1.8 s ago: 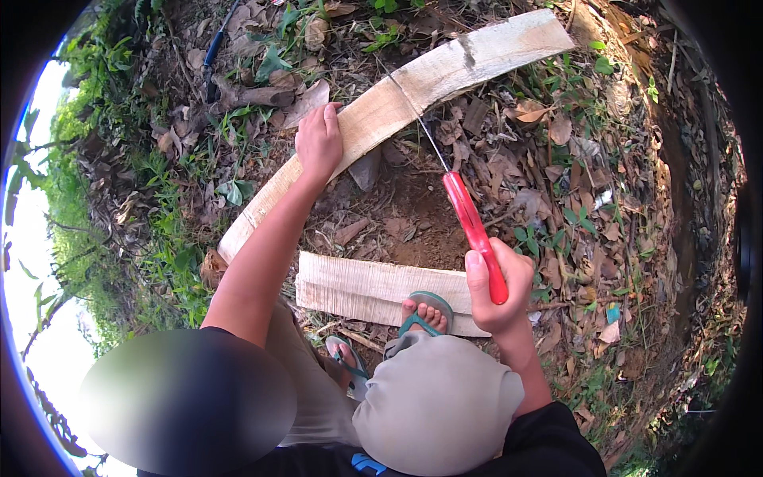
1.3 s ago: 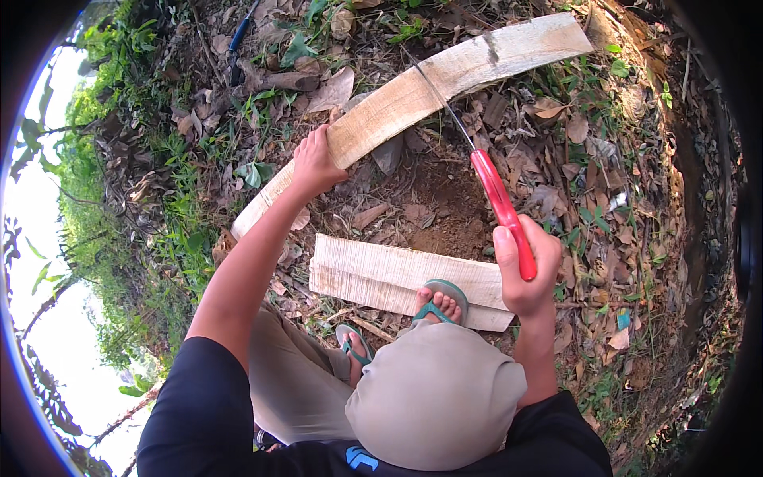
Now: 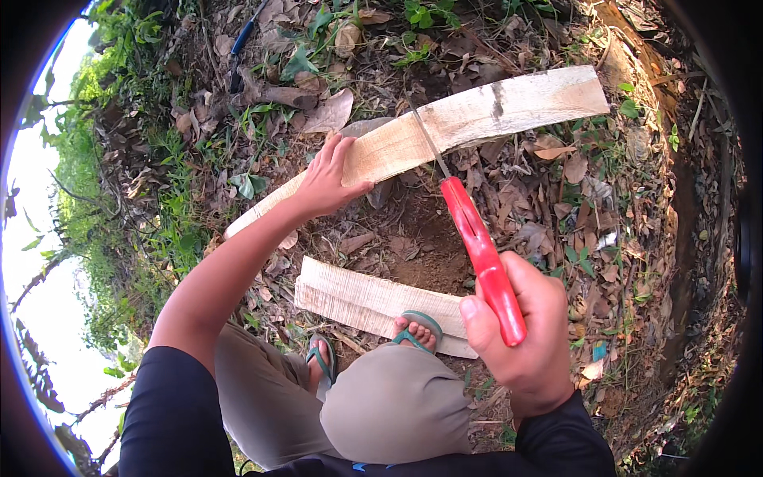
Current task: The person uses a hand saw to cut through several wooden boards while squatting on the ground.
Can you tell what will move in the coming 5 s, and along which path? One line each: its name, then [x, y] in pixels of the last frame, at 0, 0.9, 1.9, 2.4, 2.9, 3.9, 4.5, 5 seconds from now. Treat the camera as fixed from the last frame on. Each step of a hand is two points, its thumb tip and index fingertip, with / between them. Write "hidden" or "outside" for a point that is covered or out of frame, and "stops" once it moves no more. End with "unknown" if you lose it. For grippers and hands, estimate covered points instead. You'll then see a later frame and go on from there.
hand saw with red handle: [451, 185] [394, 178] hidden hidden hidden outside outside outside
left hand: [371, 183]/[350, 138] [336, 299]/[341, 280] outside outside outside [175, 460]/[193, 453] [148, 471]/[153, 464] [144, 403]/[154, 378]
right hand: [461, 303]/[482, 295] [374, 237]/[400, 252] unknown

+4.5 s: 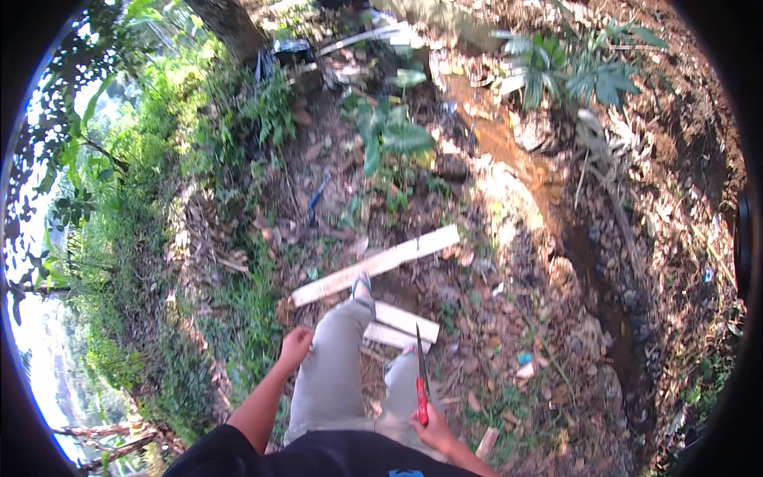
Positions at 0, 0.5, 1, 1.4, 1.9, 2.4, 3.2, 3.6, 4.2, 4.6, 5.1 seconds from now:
hand saw with red handle: [422, 376] [432, 345] [432, 316] [424, 318] [418, 299] [413, 302] [410, 301] [404, 308] [406, 315] [401, 316] [416, 316]
short pale wooden board: [405, 322] [405, 322] [405, 322] [405, 322] [405, 322] [386, 315] [391, 322] [392, 335] [395, 339] [392, 345] [389, 349]
short pale wooden board: [393, 339] [393, 339] [393, 339] [393, 339] [393, 339] [381, 341] [385, 356] [394, 358] stops
left hand: [311, 336]/[312, 336] [326, 306]/[324, 305] [334, 317]/[333, 315] [319, 329]/[320, 326] [346, 335]/[345, 329] [344, 324]/[335, 323] [350, 362]/[344, 367] [362, 370]/[358, 372] [362, 349]/[359, 340] [360, 359]/[361, 349] [344, 355]/[344, 348]
right hand: [410, 422]/[417, 414] [424, 375]/[430, 373] [422, 334]/[428, 333] [413, 347]/[419, 337] [411, 338]/[413, 323] [410, 332]/[412, 318] [412, 335]/[411, 320] [415, 339]/[408, 324] [415, 337]/[405, 327] [411, 343]/[403, 335] [419, 348]/[417, 339]

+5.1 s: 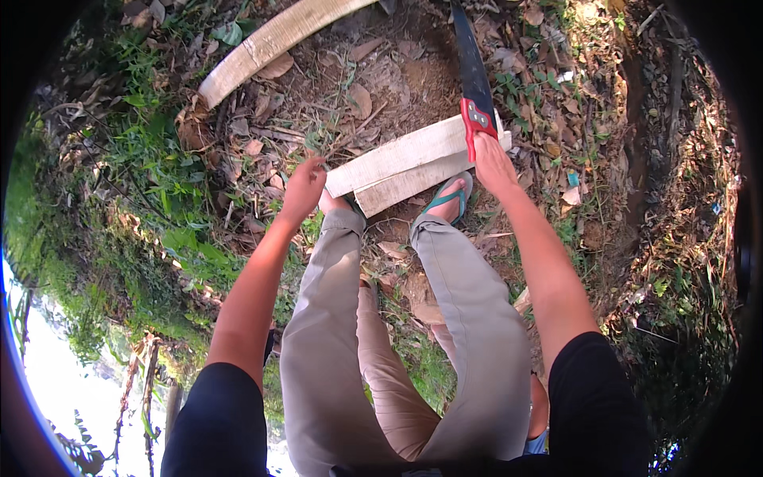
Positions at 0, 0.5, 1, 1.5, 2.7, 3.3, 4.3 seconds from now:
hand saw with red handle: [476, 89] [627, 285] [686, 252] [687, 65] hidden [683, 64] hidden
left hand: [326, 174]/[325, 158] [204, 284]/[203, 266] [149, 260]/[145, 242] [312, 341]/[335, 355] outside unknown
right hand: [483, 153]/[477, 135] [591, 332]/[599, 321] [677, 287]/[697, 264] [675, 136]/[676, 147] unknown

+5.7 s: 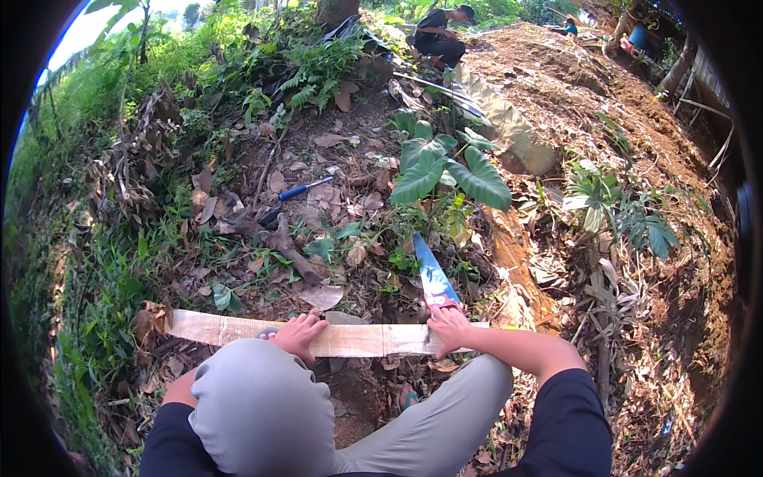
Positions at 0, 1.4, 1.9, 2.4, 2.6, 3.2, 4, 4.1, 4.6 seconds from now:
hand saw with red handle: [436, 284] [454, 283] [457, 345] [394, 363] [391, 369] [398, 371] [391, 366] [389, 357] [386, 346]
left hand: [310, 359]/[325, 322] [220, 255]/[223, 243] [269, 258]/[274, 249] [287, 292]/[291, 283] [300, 309]/[304, 301] [329, 289]/[332, 284] [351, 321]/[347, 307] stops
right hand: [439, 356]/[435, 322] [461, 289]/[467, 267] [499, 358]/[492, 370] [405, 392]/[401, 407] [395, 398]/[393, 412] [402, 421]/[402, 428] [398, 404]/[398, 416] [400, 389]/[400, 405] [392, 373]/[391, 388]

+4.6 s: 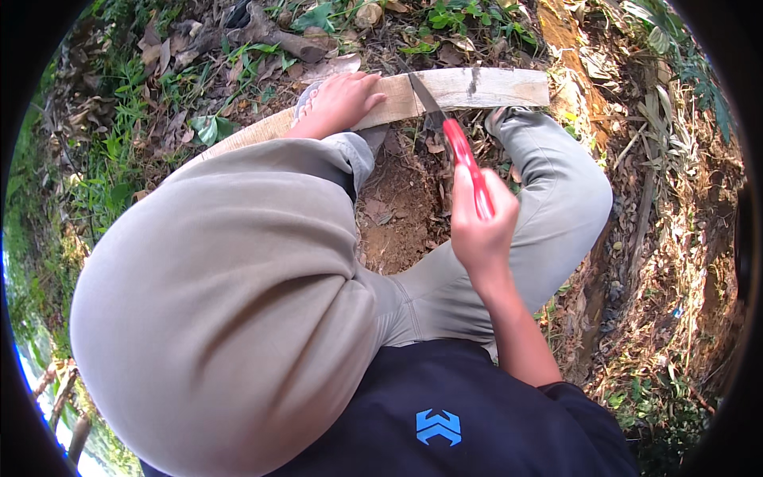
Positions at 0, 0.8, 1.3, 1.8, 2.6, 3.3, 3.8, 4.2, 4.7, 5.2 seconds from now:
hand saw with red handle: [445, 119] [444, 139] [424, 95] [417, 125] [434, 132] [427, 120] [419, 97] [420, 120] [446, 123] [429, 120]
left hand: [385, 95]/[378, 76] [385, 95]/[379, 76] [389, 94]/[385, 73] [381, 98]/[376, 78] [379, 95]/[375, 75] [384, 94]/[377, 76] [380, 99]/[374, 80] [377, 98]/[367, 80] [367, 89]/[365, 75] [368, 95]/[361, 78]
right hand: [459, 162]/[459, 186] [473, 167]/[470, 194] [444, 111]/[444, 134] [450, 157]/[444, 176] [459, 142]/[453, 168] [450, 147]/[444, 163] [441, 140]/[437, 156] [437, 141]/[432, 159] [458, 155]/[449, 170] [435, 137]/[428, 152]

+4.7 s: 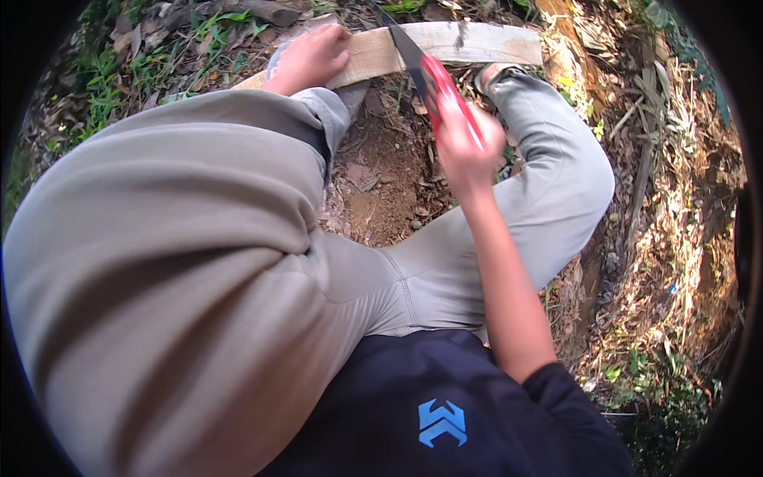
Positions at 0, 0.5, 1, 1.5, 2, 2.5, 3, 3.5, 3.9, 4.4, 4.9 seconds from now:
hand saw with red handle: [420, 66] [399, 67] [456, 99] [584, 69] outside outside stops
short wood piece with bark: hidden hidden [448, 56] [448, 56] [448, 56] [449, 56] outside outside hidden hidden outside
left hand: [335, 53]/[333, 39] [337, 59]/[329, 42] [334, 53]/[328, 46] [328, 54]/[323, 46] [200, 101]/[193, 103] [198, 108]/[192, 111] [184, 18]/[177, 22] unknown
right hand: [437, 112]/[428, 130] [411, 94]/[404, 111] [446, 135]/[441, 157] [530, 122]/[520, 140] [368, 1]/outside [431, 78]/[415, 40] outside unknown

